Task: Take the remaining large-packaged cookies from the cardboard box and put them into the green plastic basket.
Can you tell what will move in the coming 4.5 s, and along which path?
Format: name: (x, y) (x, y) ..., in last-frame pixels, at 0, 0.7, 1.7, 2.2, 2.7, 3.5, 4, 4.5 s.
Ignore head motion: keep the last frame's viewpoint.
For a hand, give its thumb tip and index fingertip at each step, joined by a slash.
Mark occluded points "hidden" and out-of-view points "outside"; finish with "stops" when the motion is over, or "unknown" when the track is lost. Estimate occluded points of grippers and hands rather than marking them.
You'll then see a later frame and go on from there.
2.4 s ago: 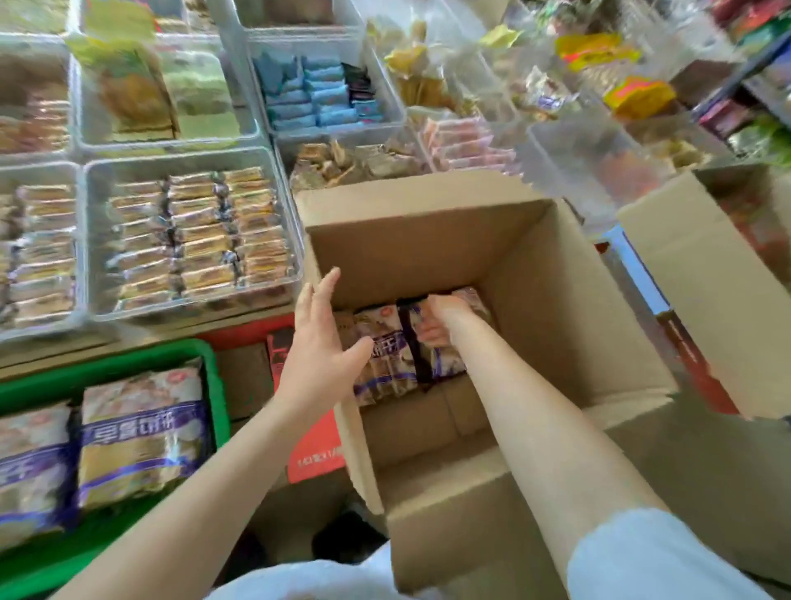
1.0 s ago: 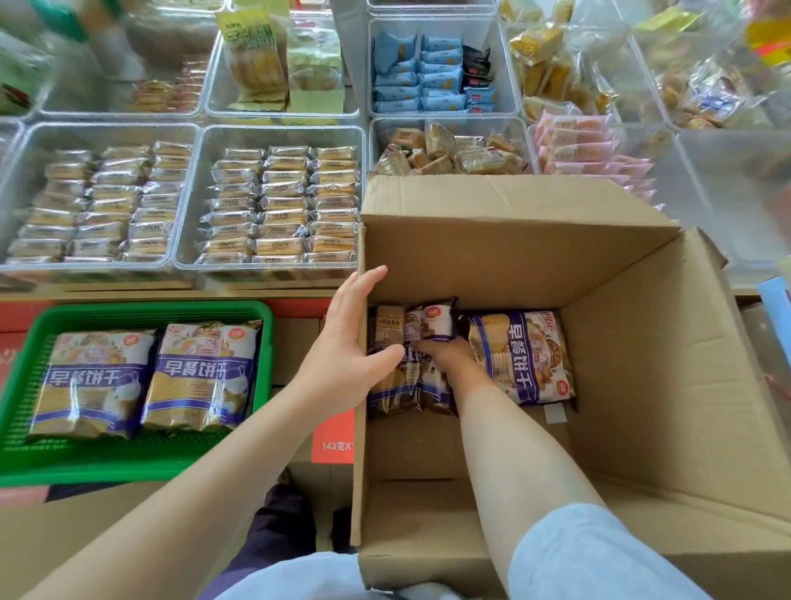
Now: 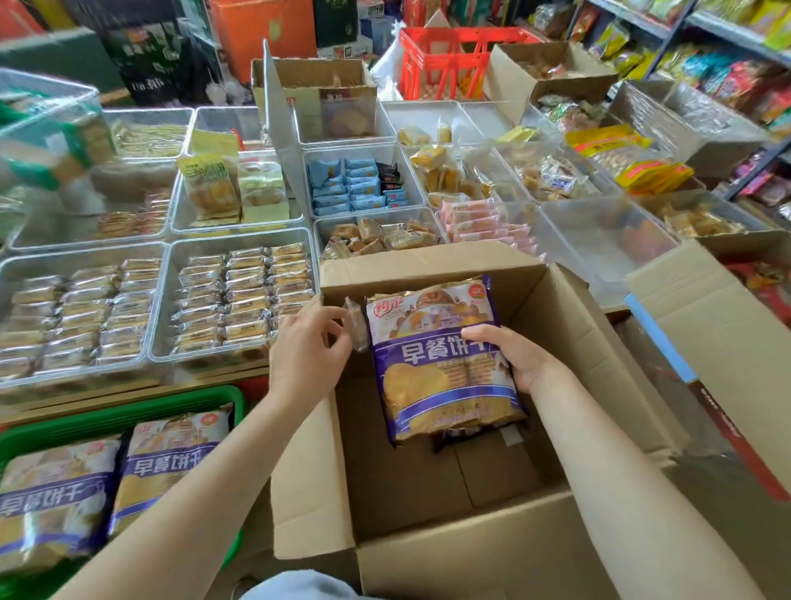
large purple and white cookie pack: (440, 361) (384, 300) outside (23, 498) stops
small clear-wrapped cookie packet: (356, 324) (359, 458) hidden hidden hidden (363, 455) (382, 341) (88, 288)
left hand: (349, 330)/(344, 310) (366, 297)/(340, 289) outside outside (138, 394)/(148, 388) (345, 355)/(319, 313) (348, 350)/(328, 304) (152, 306)/(135, 265)
right hand: (458, 336)/(451, 336) (415, 281)/(406, 282) (12, 498)/(37, 494) (54, 491)/(78, 482) (132, 333)/(113, 337) (357, 433)/(371, 443) (359, 321)/(357, 334) (113, 269)/(136, 257)

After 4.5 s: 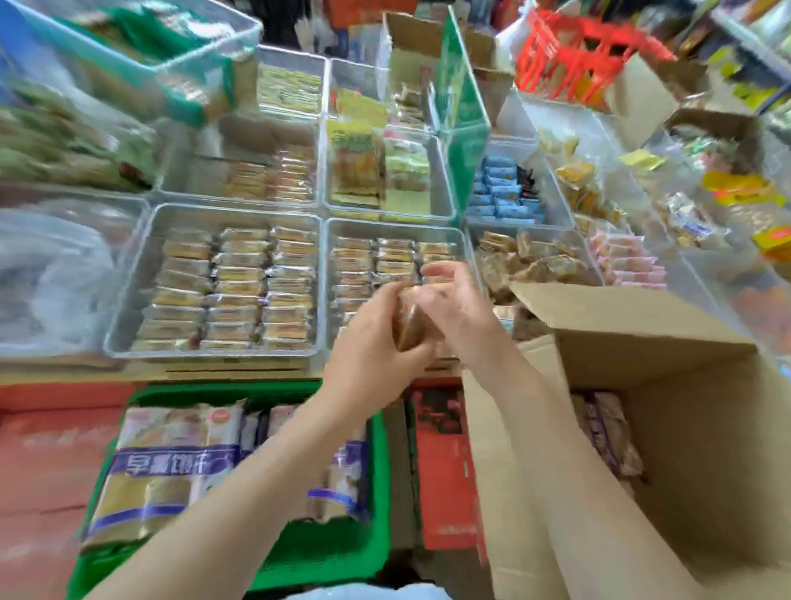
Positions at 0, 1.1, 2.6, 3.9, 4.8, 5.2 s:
large purple and white cookie pack: (608, 435) hidden hidden (604, 432) (757, 479) (703, 430)
small clear-wrapped cookie packet: (410, 317) (174, 192) (191, 228) stops
left hand: (436, 336)/(408, 281) (200, 237)/(193, 227) (197, 258)/(195, 245) (614, 411)/(607, 417) (698, 399)/(639, 365) (642, 412)/(606, 386)
right hand: (409, 289)/(419, 274) (191, 212)/(191, 194) (217, 241)/(206, 238) (606, 445)/(585, 451) outside/(746, 456) outside/(705, 407)

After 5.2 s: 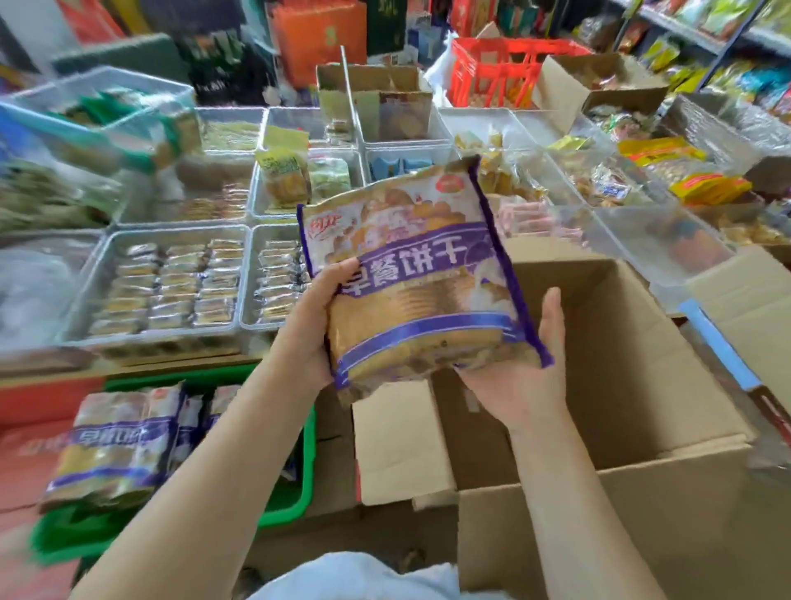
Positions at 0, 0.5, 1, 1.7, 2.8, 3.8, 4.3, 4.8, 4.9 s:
large purple and white cookie pack: (114, 445) (114, 445) (127, 439) (128, 443) (145, 443) (139, 442) (132, 437) (121, 436) (126, 434)
large purple and white cookie pack: (414, 278) (144, 387) (210, 422) (244, 423) stops
left hand: (364, 271)/(383, 277) (114, 357)/(125, 356) (139, 448)/(140, 417) (138, 445)/(144, 416) (79, 471)/(77, 461) (67, 461)/(99, 484) (75, 461)/(96, 475) (97, 434)/(96, 401) (122, 475)/(141, 400)
right hand: (525, 277)/(458, 278) (152, 390)/(178, 375) (209, 423)/(245, 415) (260, 422)/(276, 427) (143, 456)/(166, 453) (149, 447)/(161, 468) (146, 455)/(148, 466) (149, 452)/(157, 483) (138, 451)/(149, 478)

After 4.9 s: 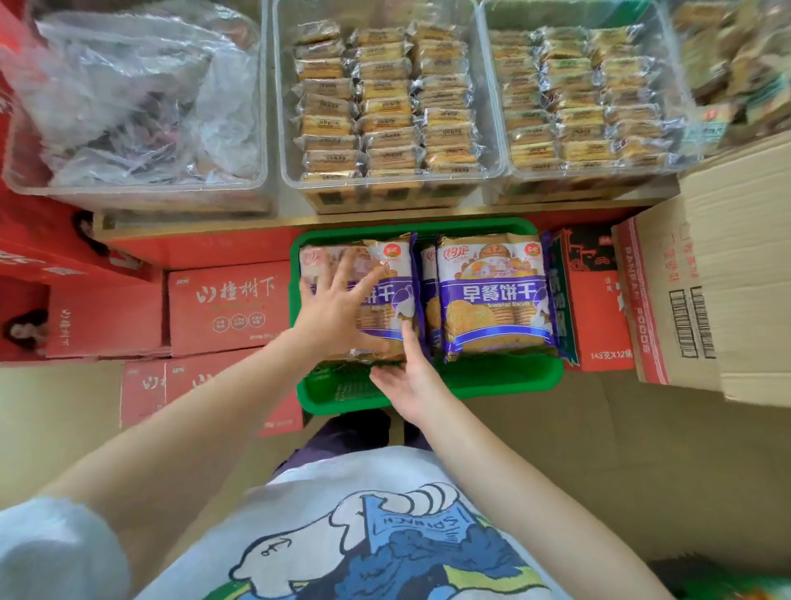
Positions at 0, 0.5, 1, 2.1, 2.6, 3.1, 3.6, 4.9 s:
large purple and white cookie pack: (496, 296) (496, 296) (492, 292) (490, 290) (479, 289) stops
left hand: (391, 345)/(380, 262) (382, 361)/(384, 284) (462, 345)/(461, 282) (466, 343)/(447, 331) (459, 364)/(447, 351) (460, 359)/(454, 347) (451, 313)/(447, 322) (482, 270)/(417, 282)
right hand: (400, 321)/(389, 342) (426, 334)/(428, 350) (517, 321)/(507, 333) (566, 325)/(561, 319) (500, 309)/(529, 293) (506, 309)/(524, 282) (511, 304)/(530, 283) (516, 291)/(526, 288)

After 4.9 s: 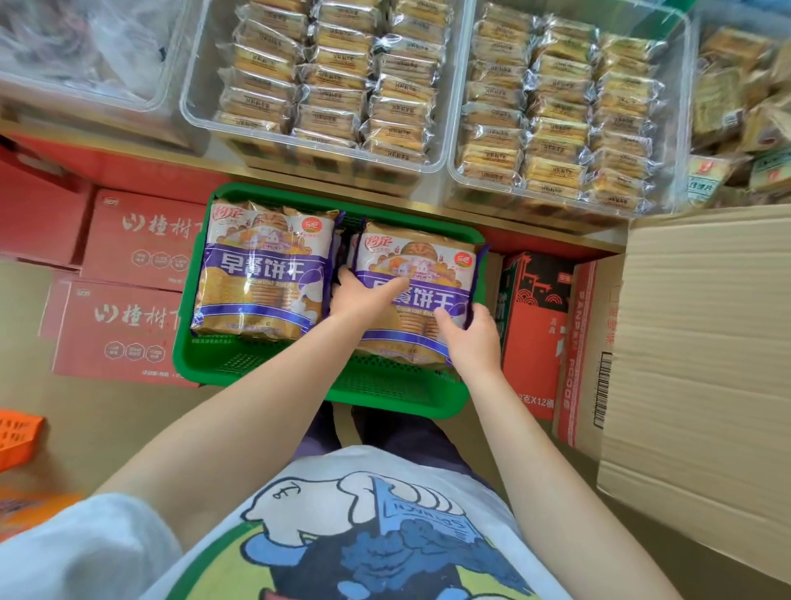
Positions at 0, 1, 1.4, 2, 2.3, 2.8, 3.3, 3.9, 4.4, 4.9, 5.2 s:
left hand: (406, 274)/(343, 269) (399, 278)/(370, 265) (369, 274)/(360, 247) (247, 282)/(213, 242) (247, 285)/(217, 246) (269, 276)/(211, 234) (258, 272)/(204, 217) (261, 268)/(205, 218) (264, 259)/(206, 215) (255, 268)/(205, 229) (253, 273)/(205, 240)
right hand: (437, 307)/(455, 306) (446, 305)/(462, 309) (465, 298)/(493, 276) (302, 249)/(352, 276) (279, 257)/(346, 270) (261, 247)/(341, 255) (266, 256)/(323, 254) (290, 243)/(333, 254) (293, 241)/(321, 247) (283, 264)/(306, 225) (285, 266)/(305, 226)

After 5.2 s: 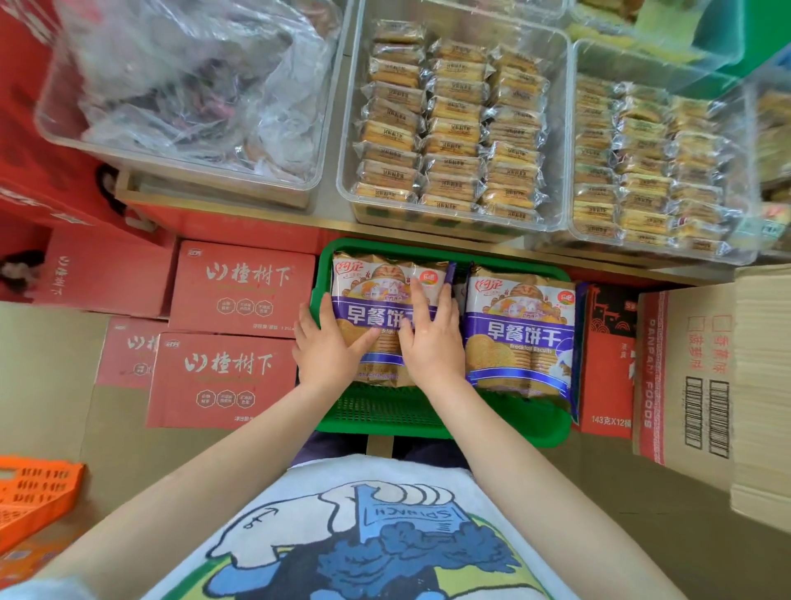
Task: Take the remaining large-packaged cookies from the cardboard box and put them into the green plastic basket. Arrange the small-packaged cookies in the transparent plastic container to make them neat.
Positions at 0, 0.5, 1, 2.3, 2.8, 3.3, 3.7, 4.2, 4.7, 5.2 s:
large purple and white cookie pack: (520, 334) (513, 334) (510, 335) (499, 336) (498, 339) (505, 347) stops
left hand: (377, 325)/(322, 294) (454, 299)/(433, 245) (461, 315)/(441, 264) (501, 331)/(468, 288) (494, 325)/(473, 291) (419, 168)/(404, 126) (406, 124)/(400, 116) (422, 83)/(406, 43) (412, 90)/(397, 46) (418, 89)/(409, 44)
right hand: (406, 317)/(422, 278) (514, 334)/(531, 295) (491, 324)/(505, 286) (551, 320)/(564, 322) (561, 318)/(573, 321) (495, 170)/(498, 147) (465, 131)/(468, 139) (424, 0)/(433, 29) (415, 45)/(433, 61) (434, 49)/(438, 60)

